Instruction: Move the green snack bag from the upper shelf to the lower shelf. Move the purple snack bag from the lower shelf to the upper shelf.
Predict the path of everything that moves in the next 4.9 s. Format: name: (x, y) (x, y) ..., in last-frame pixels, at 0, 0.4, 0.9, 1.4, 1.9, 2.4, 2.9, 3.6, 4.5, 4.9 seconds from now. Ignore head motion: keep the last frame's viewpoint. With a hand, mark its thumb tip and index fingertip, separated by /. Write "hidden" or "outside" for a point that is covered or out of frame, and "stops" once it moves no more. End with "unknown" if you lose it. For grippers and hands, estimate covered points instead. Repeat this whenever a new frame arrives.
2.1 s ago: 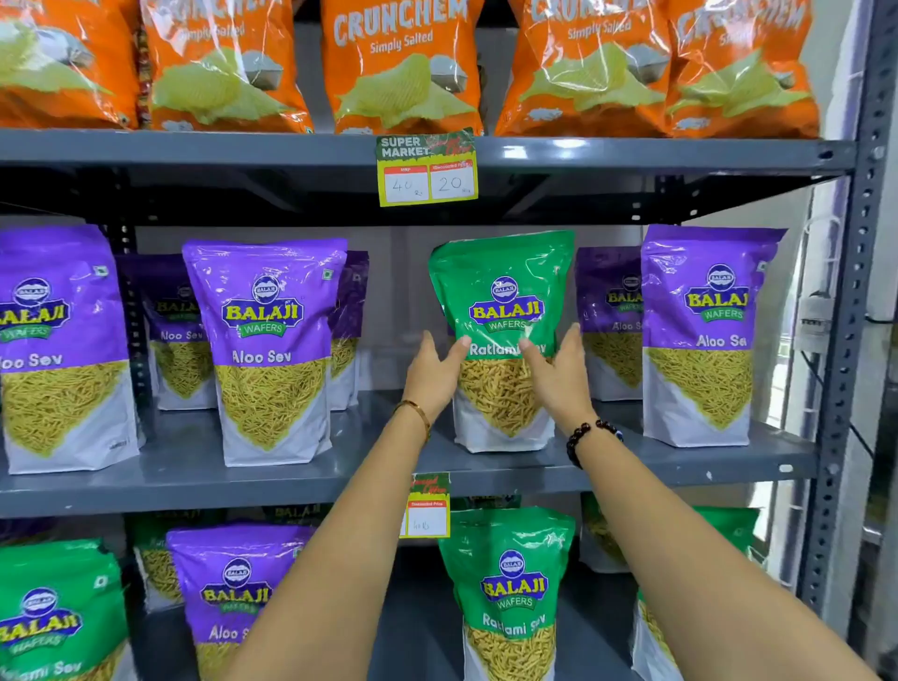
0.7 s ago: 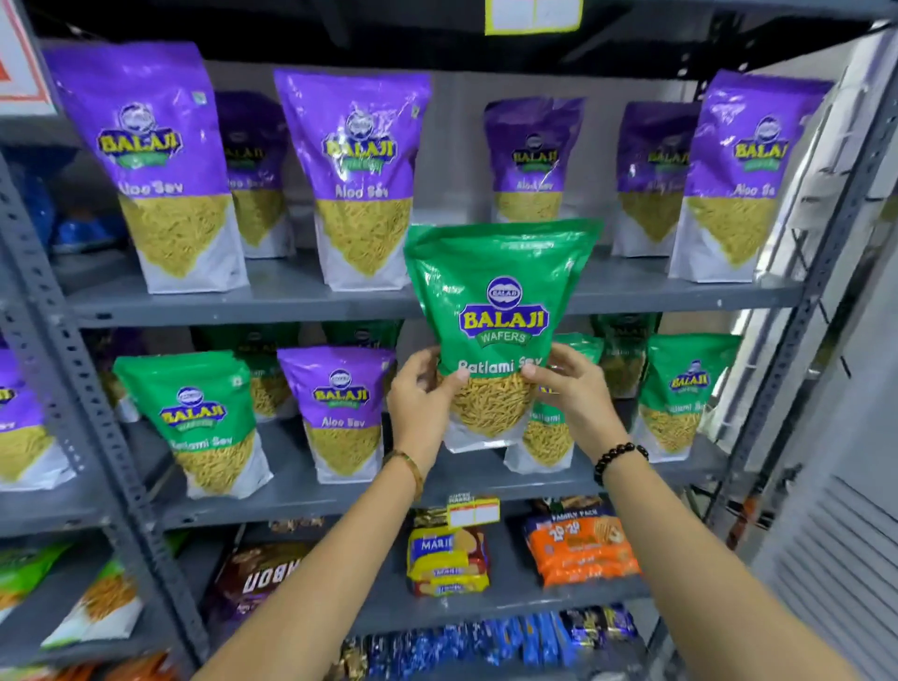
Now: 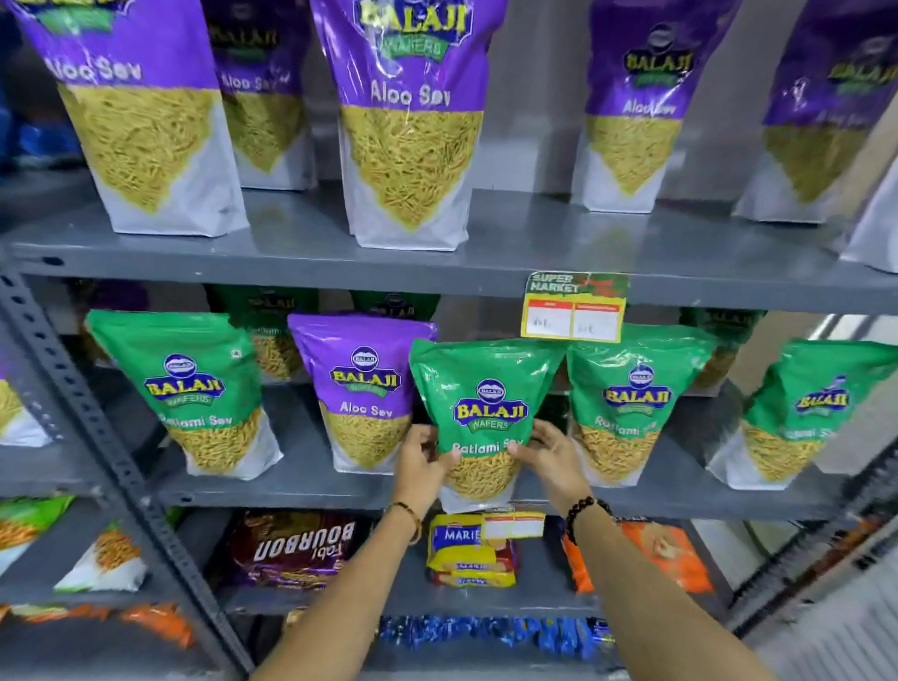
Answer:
green Balaji Ratlami Sev bag: (485, 423) (477, 404) (469, 406) (501, 398) stops
purple Balaji Aloo Sev bag: (365, 395) (365, 395) (365, 395) (368, 392) (357, 401) (333, 440) (431, 405) (818, 88) (723, 128) (721, 125)
left hand: (458, 451)/(443, 433) (457, 435)/(440, 419) (387, 452)/(373, 446) (343, 417)/(305, 407) (339, 436)/(326, 415) (316, 479)/(300, 461) (403, 432)/(394, 433) (830, 94)/(735, 149) (708, 245)/(659, 213) (718, 238)/(661, 213)
right hand: (505, 450)/(514, 429) (499, 425)/(505, 404) (465, 454)/(473, 449) (369, 425)/(406, 407) (372, 433)/(384, 409) (358, 469)/(369, 446) (469, 430)/(470, 406) (884, 106)/outside (753, 237)/(740, 207) (742, 259)/(733, 216)

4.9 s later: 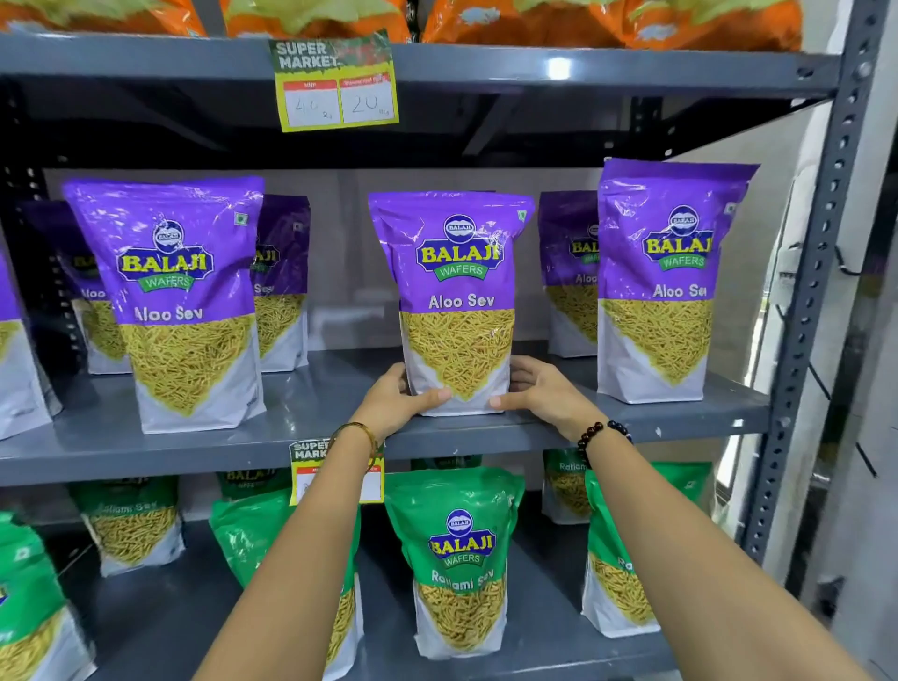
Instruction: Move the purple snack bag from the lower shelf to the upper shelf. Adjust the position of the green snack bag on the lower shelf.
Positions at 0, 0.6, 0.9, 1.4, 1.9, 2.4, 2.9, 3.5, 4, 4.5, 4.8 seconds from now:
green Balaji Ratlami Sev bag: (292, 569) (292, 569) (292, 569) (292, 569) (292, 569) (292, 569) (292, 569) (256, 574) (171, 575) (182, 577) (187, 574)
left hand: (454, 395)/(431, 372) (453, 396)/(427, 370) (453, 393)/(424, 369) (450, 397)/(426, 371) (447, 403)/(428, 370) (334, 485)/(290, 427) (248, 636)/(222, 589) (237, 638)/(244, 606) (142, 667)/(160, 618) (165, 673)/(158, 647) (172, 668)/(162, 645)
right hand: (492, 407)/(491, 368) (488, 408)/(490, 368) (489, 408)/(490, 370) (490, 407)/(497, 373) (489, 412)/(501, 368) (451, 473)/(502, 419) (305, 642)/(350, 591) (284, 654)/(314, 607) (203, 670)/(239, 620) (211, 673)/(235, 634) (218, 669)/(241, 630)

